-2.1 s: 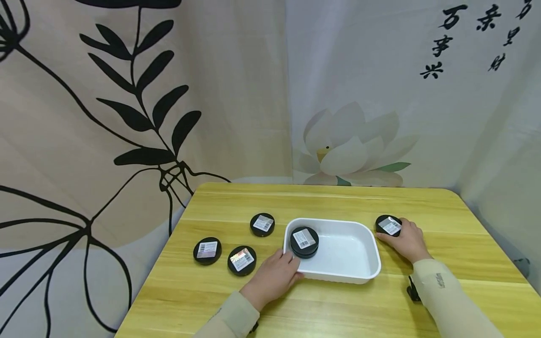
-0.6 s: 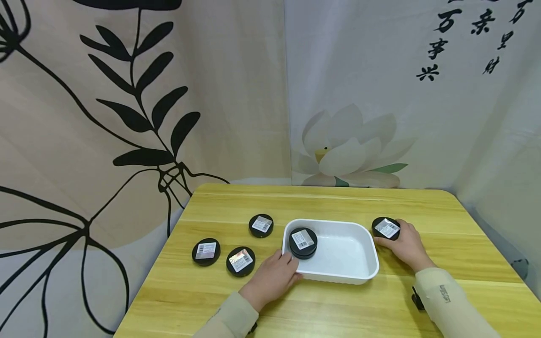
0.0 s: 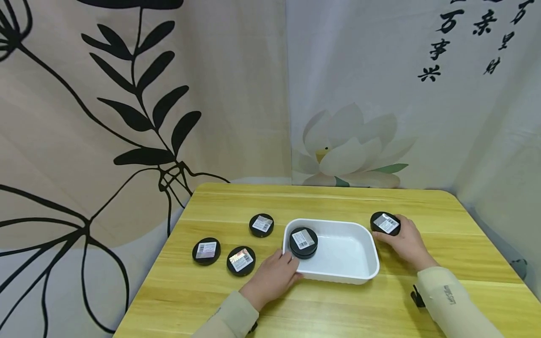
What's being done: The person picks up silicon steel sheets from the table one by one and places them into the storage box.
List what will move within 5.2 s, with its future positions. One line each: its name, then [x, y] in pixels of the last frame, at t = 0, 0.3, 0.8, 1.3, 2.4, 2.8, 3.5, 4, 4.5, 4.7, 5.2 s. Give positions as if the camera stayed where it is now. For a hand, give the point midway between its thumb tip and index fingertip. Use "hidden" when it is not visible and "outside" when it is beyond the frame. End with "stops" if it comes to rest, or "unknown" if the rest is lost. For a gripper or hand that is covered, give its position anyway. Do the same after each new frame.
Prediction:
black round silicon steel sheet with label: [385, 223] [383, 221] [376, 216] [367, 211] [346, 207] [343, 208] [337, 209] [331, 212] [328, 214] [326, 216] [324, 218]
right hand: [379, 224] [376, 221] [367, 216] [361, 211] [341, 208] [336, 208] [332, 209] [325, 213] [321, 215] [320, 216] [317, 219]

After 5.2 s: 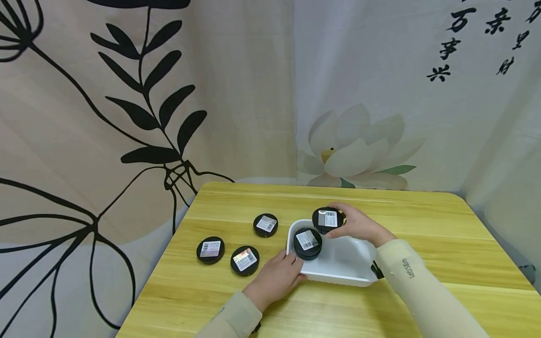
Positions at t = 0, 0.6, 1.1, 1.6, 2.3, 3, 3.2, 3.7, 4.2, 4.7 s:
black round silicon steel sheet with label: [328, 220] [322, 223] [320, 226] [317, 228] [313, 230] [311, 232] [310, 233] stops
right hand: [321, 220] [316, 224] [313, 227] [310, 229] [306, 231] [304, 232] [303, 233] stops

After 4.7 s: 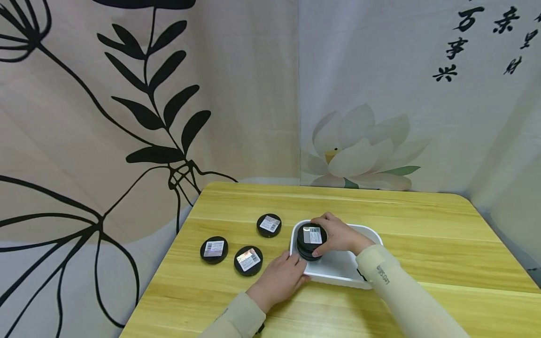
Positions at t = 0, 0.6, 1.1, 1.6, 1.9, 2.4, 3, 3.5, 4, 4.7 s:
right hand: [306, 237] [304, 233] [306, 225] [312, 223] [317, 223] [323, 224] [331, 229] [338, 234] [341, 240] [346, 248]

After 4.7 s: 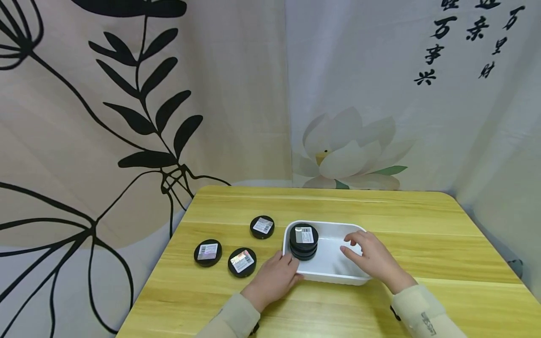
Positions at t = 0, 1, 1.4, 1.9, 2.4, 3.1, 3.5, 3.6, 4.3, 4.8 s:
right hand: [337, 246] [349, 256] [352, 260] [353, 268] [349, 279] [352, 285] stops

